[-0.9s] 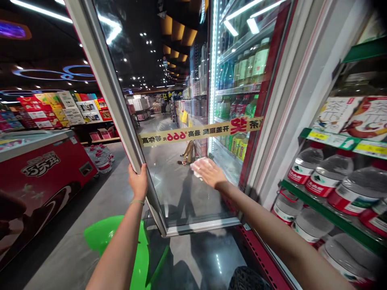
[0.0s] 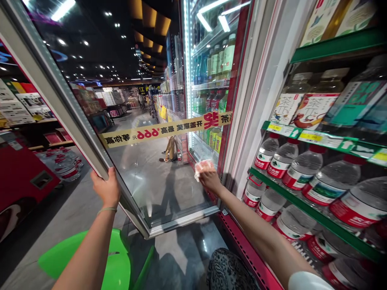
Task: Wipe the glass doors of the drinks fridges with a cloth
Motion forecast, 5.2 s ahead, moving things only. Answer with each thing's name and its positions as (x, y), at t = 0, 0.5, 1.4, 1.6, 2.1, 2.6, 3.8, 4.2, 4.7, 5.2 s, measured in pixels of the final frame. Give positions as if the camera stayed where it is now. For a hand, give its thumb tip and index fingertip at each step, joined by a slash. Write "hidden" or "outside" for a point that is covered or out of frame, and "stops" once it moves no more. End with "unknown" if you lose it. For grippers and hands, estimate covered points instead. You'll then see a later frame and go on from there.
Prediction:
white cloth: (203, 168) (214, 157) (152, 185) (146, 183) (142, 195) (156, 186) (206, 181) (216, 180) (202, 179) (201, 180)
glass fridge door with yellow banner: (166, 117) (168, 117) (169, 118) (167, 121) (165, 124) (169, 124) (170, 120) (172, 122) (170, 124) (170, 125)
left hand: (112, 169)/(103, 169) (114, 167)/(105, 167) (113, 168)/(105, 167) (113, 168)/(105, 166) (114, 167)/(106, 165) (114, 167)/(105, 166) (165, 206)/(152, 194) (166, 206)/(153, 195) (164, 208)/(153, 199) (162, 210)/(153, 198)
right hand: (200, 172)/(197, 162) (206, 164)/(207, 152) (154, 191)/(140, 186) (148, 192)/(137, 185) (143, 200)/(129, 197) (155, 195)/(147, 188) (199, 184)/(208, 176) (209, 182)/(219, 174) (197, 183)/(204, 172) (195, 186)/(196, 176)

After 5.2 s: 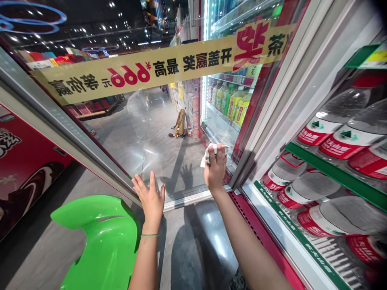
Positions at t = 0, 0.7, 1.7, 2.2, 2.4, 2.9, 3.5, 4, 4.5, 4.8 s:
white cloth: (213, 154) (197, 158) (232, 167) (231, 168) (231, 170) (230, 176) (216, 173) (197, 169) (182, 182) (170, 180)
glass fridge door with yellow banner: (172, 74) (172, 74) (180, 75) (182, 77) (182, 78) (184, 80) (183, 82) (175, 85) (166, 93) (160, 99)
left hand: (164, 185)/(152, 172) (164, 185)/(152, 171) (167, 185)/(151, 171) (167, 185)/(151, 171) (167, 185)/(151, 171) (167, 185)/(151, 171) (164, 185)/(152, 171) (159, 188)/(151, 173) (154, 196)/(150, 182) (139, 200)/(140, 189)
right hand: (205, 161)/(206, 148) (198, 164)/(193, 150) (228, 166)/(242, 163) (228, 166)/(237, 165) (229, 168)/(239, 168) (229, 175)/(238, 173) (205, 173)/(214, 165) (188, 177)/(191, 168) (175, 187)/(170, 178) (164, 188)/(158, 179)

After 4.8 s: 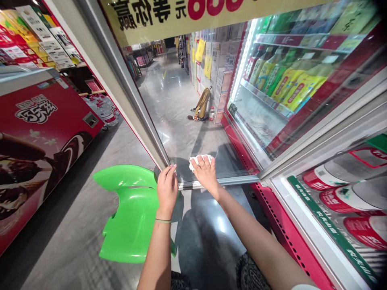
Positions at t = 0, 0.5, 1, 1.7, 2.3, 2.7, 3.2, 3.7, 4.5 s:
white cloth: (201, 161) (183, 167) (188, 169) (210, 161) (227, 165) (253, 159) (272, 165) (263, 159) (264, 167)
glass fridge door with yellow banner: (215, 58) (209, 79) (209, 84) (205, 81) (215, 75) (220, 70) (222, 71) (227, 71) (222, 78)
left hand: (174, 175)/(176, 165) (165, 175)/(166, 169) (165, 177)/(167, 171) (185, 172)/(186, 166) (192, 170)/(189, 170) (198, 170)/(190, 173) stops
right hand: (193, 167)/(188, 158) (183, 172)/(172, 168) (189, 176)/(179, 170) (205, 170)/(200, 162) (218, 167)/(226, 158) (241, 162)/(257, 153) (264, 164)/(280, 157) (246, 163)/(265, 157) (259, 166)/(263, 160)

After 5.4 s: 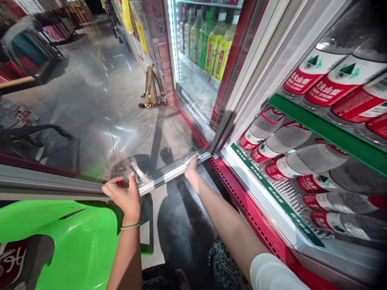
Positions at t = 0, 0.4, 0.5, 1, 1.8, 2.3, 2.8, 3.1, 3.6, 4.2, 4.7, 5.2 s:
white cloth: hidden hidden hidden (186, 158) (161, 177) (151, 180) (134, 183) (140, 186) (146, 185) (147, 192) (150, 184) (157, 180)
glass fridge door with yellow banner: (130, 60) (127, 66) (128, 67) (119, 70) (112, 76) (103, 81) (97, 88) (94, 88) (101, 95) (101, 95) (104, 88) (103, 81)
left hand: (134, 174)/(124, 180) (134, 173)/(124, 179) (133, 173)/(124, 178) (125, 177)/(125, 177) (120, 182)/(120, 178) (104, 193)/(105, 193) (97, 197)/(97, 201) (94, 198)/(94, 200) (94, 198)/(94, 199) (94, 198)/(94, 199) (94, 195)/(95, 197) (112, 193)/(111, 192)

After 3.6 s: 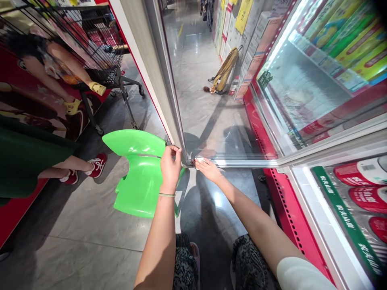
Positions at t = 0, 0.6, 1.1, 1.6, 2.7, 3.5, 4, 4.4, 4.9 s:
white cloth: (200, 161) (197, 167) (207, 162) (215, 161) (269, 152) (282, 155) (295, 141) (299, 141) (253, 146)
glass fridge door with yellow banner: (242, 56) (241, 57) (246, 50) (248, 43) (264, 21) (276, 13) (276, 4) outside outside
left hand: (180, 150)/(179, 151) (180, 150)/(179, 151) (181, 148)/(180, 150) (191, 153)/(190, 152) (213, 154)/(210, 155) (220, 154)/(210, 156) (218, 153)/(210, 156) (218, 154)/(211, 156) (215, 154)/(211, 156)
right hand: (201, 168)/(192, 165) (200, 172)/(193, 167) (211, 164)/(203, 158) (221, 164)/(209, 160) (256, 157)/(264, 145) (274, 156)/(298, 145) (288, 146)/(315, 141) (299, 144)/(322, 139) (245, 148)/(257, 135)

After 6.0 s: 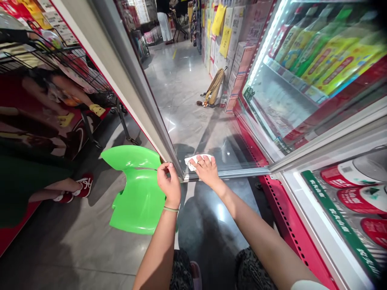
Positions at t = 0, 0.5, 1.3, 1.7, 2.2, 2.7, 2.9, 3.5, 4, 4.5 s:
white cloth: (197, 161) (188, 160) (231, 149) (256, 152) (282, 149) (283, 146) (238, 150) (249, 148) (242, 155) (245, 156)
glass fridge door with yellow banner: (227, 60) (219, 60) (224, 57) (235, 54) (250, 43) (249, 43) (246, 45) (240, 50) stops
left hand: (171, 165)/(170, 165) (170, 166)/(170, 167) (191, 162)/(191, 158) (200, 162)/(197, 162) stops
right hand: (196, 166)/(187, 159) (191, 166)/(179, 161) (221, 158)/(221, 148) (245, 157)/(265, 145) (272, 151)/(289, 142) (264, 150)/(294, 141) (234, 154)/(241, 138) (239, 154)/(247, 140) (237, 159)/(239, 146) (234, 161)/(231, 151)

